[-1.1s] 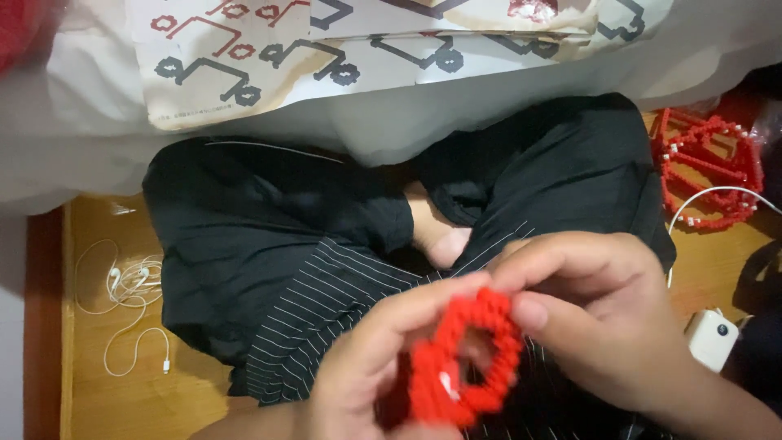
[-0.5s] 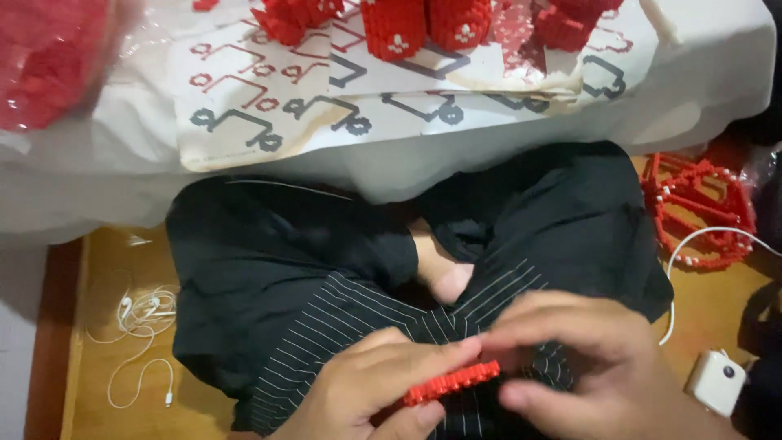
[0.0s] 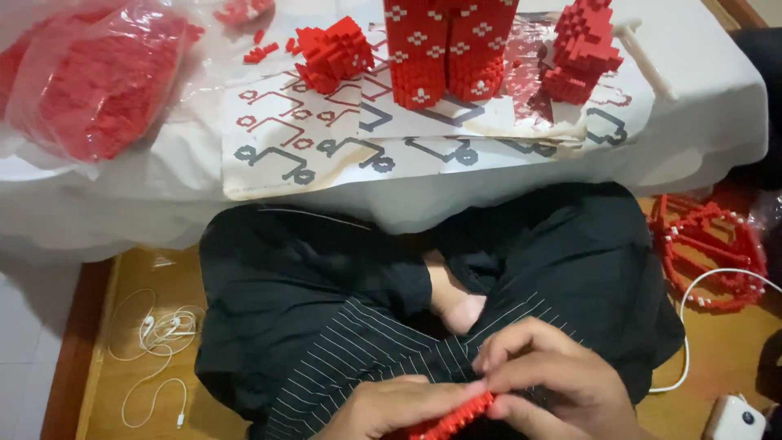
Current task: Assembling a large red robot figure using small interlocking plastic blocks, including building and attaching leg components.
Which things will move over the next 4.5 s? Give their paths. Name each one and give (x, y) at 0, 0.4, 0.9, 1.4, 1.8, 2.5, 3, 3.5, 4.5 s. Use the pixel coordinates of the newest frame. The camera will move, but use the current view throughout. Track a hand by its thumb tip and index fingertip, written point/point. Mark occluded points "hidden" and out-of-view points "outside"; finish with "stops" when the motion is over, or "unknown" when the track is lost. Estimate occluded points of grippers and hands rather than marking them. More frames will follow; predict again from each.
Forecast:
red block assembly with square ring: (452, 419) (457, 425) (487, 429) (489, 430) (488, 434) (397, 314) (399, 303) (401, 309) (447, 353)
left hand: (446, 438)/(480, 386) (443, 436)/(473, 412) outside/(485, 426) outside/(487, 436) outside (385, 299)/(415, 280) (385, 287)/(420, 264) (388, 290)/(425, 272) (436, 338)/(470, 323)
right hand: (492, 406)/(485, 399) (493, 422)/(486, 403) (504, 428)/(503, 429) (506, 420)/(507, 427) (489, 427)/(506, 432) (558, 36)/(555, 28) (515, 68)/(513, 54) (537, 35)/(535, 29) (510, 352)/(503, 324)

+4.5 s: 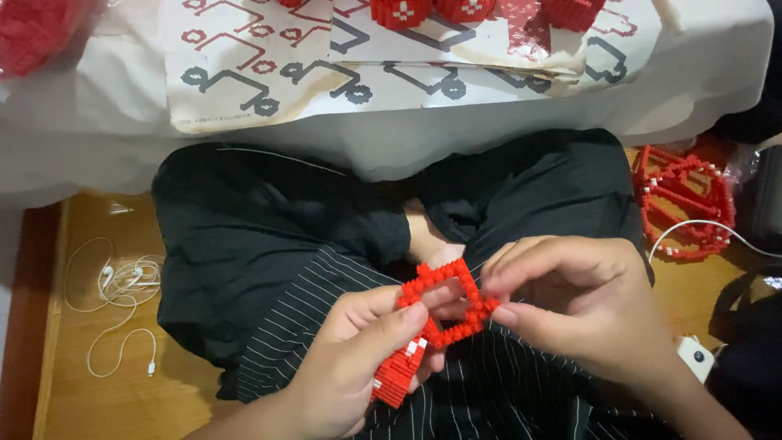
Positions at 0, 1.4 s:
right hand: (499, 324)/(494, 294) (497, 298)/(490, 283)

